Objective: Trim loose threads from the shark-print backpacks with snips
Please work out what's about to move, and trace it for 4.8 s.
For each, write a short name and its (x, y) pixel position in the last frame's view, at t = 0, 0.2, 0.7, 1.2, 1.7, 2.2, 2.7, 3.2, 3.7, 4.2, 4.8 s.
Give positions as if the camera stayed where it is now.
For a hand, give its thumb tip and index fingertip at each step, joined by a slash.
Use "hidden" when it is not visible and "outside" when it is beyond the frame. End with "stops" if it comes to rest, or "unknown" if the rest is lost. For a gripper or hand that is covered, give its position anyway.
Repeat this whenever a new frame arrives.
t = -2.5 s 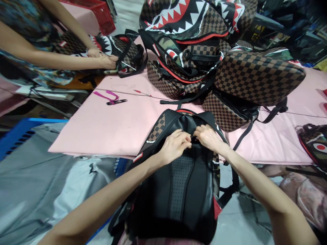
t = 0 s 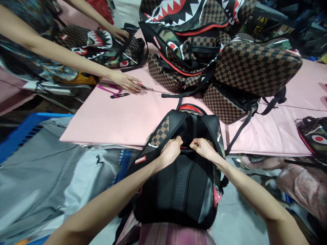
checkered shark-print backpack: (178, 170) (178, 169) (182, 158) (184, 164) (184, 161) (199, 166) (193, 160) (193, 161) (191, 153) (195, 158) (192, 157)
small black thread snips: (186, 148) (195, 149) (229, 156) outside (226, 242) (181, 244) (251, 230) (252, 211) (253, 190) (240, 205) (234, 203)
left hand: (180, 142)/(181, 144) (182, 150)/(181, 157) (185, 140)/(190, 133) (162, 236)/(164, 233) (144, 210)/(155, 199) (181, 219)/(187, 203) (165, 204)/(175, 197) (165, 210)/(169, 200) (240, 199)/(238, 200) (230, 197)/(228, 192) (229, 191)/(224, 192)
right hand: (192, 146)/(191, 148) (196, 137)/(195, 138) (226, 157)/(227, 150) (231, 233)/(221, 231) (219, 233)/(214, 221) (183, 237)/(190, 217) (229, 217)/(228, 216) (239, 200)/(235, 198) (247, 184)/(241, 176) (239, 208)/(239, 200) (234, 207)/(234, 200)

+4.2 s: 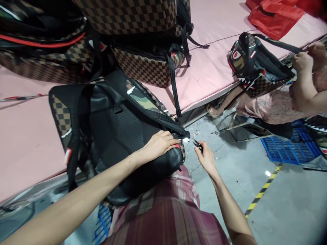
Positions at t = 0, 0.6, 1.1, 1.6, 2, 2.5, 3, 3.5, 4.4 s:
checkered shark-print backpack: (120, 136) (120, 138) (120, 138) (119, 137) (121, 137) (129, 140) (134, 138) (129, 138) (124, 139)
small black thread snips: (198, 145) (190, 148) (186, 143) (197, 148) (187, 149) (185, 146) (185, 145) (156, 169) (188, 157)
left hand: (178, 146)/(180, 144) (179, 142)/(178, 146) (180, 140)/(178, 145) (182, 140)/(182, 140) (183, 138)/(182, 139) (84, 191)/(84, 179) (104, 181)/(101, 182) (108, 167)/(101, 174) (102, 179)/(103, 182)
right hand: (196, 148)/(197, 143) (190, 150)/(190, 146) (186, 145)/(186, 146) (194, 150)/(195, 147) (188, 150)/(187, 149) (178, 147)/(182, 143) (178, 145)/(181, 139) (158, 167)/(151, 161) (179, 158)/(181, 156)

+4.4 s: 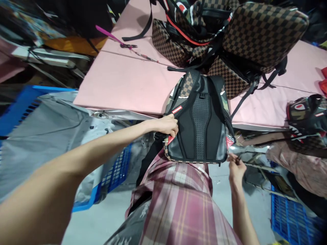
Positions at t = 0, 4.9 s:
checkered shark-print backpack: (198, 119) (198, 85)
right hand: (229, 156)/(227, 157) (252, 89)/(248, 80)

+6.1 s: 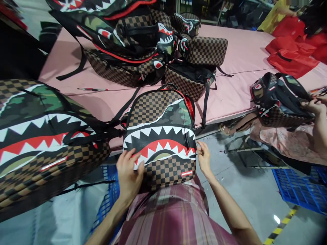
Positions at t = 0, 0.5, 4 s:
left hand: (142, 160)/(140, 153) (184, 137)/(177, 125) unknown
right hand: (196, 148)/(194, 141) (188, 155)/(187, 154) unknown

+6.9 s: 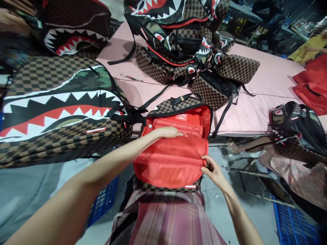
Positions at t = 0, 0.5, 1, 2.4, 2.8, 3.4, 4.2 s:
checkered shark-print backpack: (173, 148) (175, 152) (174, 149) (174, 146) (172, 143) (180, 135) (178, 139)
small black thread snips: (208, 165) (187, 128) (195, 132) (198, 131) (197, 130) (182, 113) (171, 109)
left hand: (183, 134)/(180, 137) (180, 145)/(176, 149) (163, 123)/(163, 121) (185, 105)/(187, 107) (172, 106)/(173, 110) (169, 107)/(168, 103) (158, 109)/(161, 109)
right hand: (204, 167)/(203, 159) (186, 130)/(186, 128) (194, 133)/(194, 134) (199, 132)/(195, 131) (200, 132)/(195, 132) (186, 114)/(186, 114) (173, 111)/(173, 110)

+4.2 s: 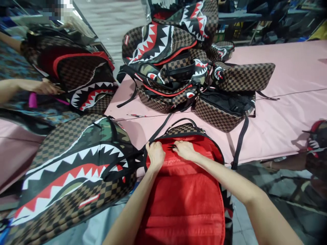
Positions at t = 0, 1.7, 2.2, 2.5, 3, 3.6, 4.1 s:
checkered shark-print backpack: (185, 187) (181, 193) (181, 194) (181, 194) (179, 192) (185, 204) (189, 198)
small black thread snips: (173, 147) hidden hidden hidden hidden (269, 210) (250, 205)
left hand: (159, 149)/(163, 147) (155, 149)/(157, 150) (155, 148)/(157, 149) (155, 148)/(158, 149) (118, 171)/(119, 184) (156, 244)/(168, 213) outside/(170, 211)
right hand: (174, 149)/(175, 147) (164, 148)/(163, 149) unknown

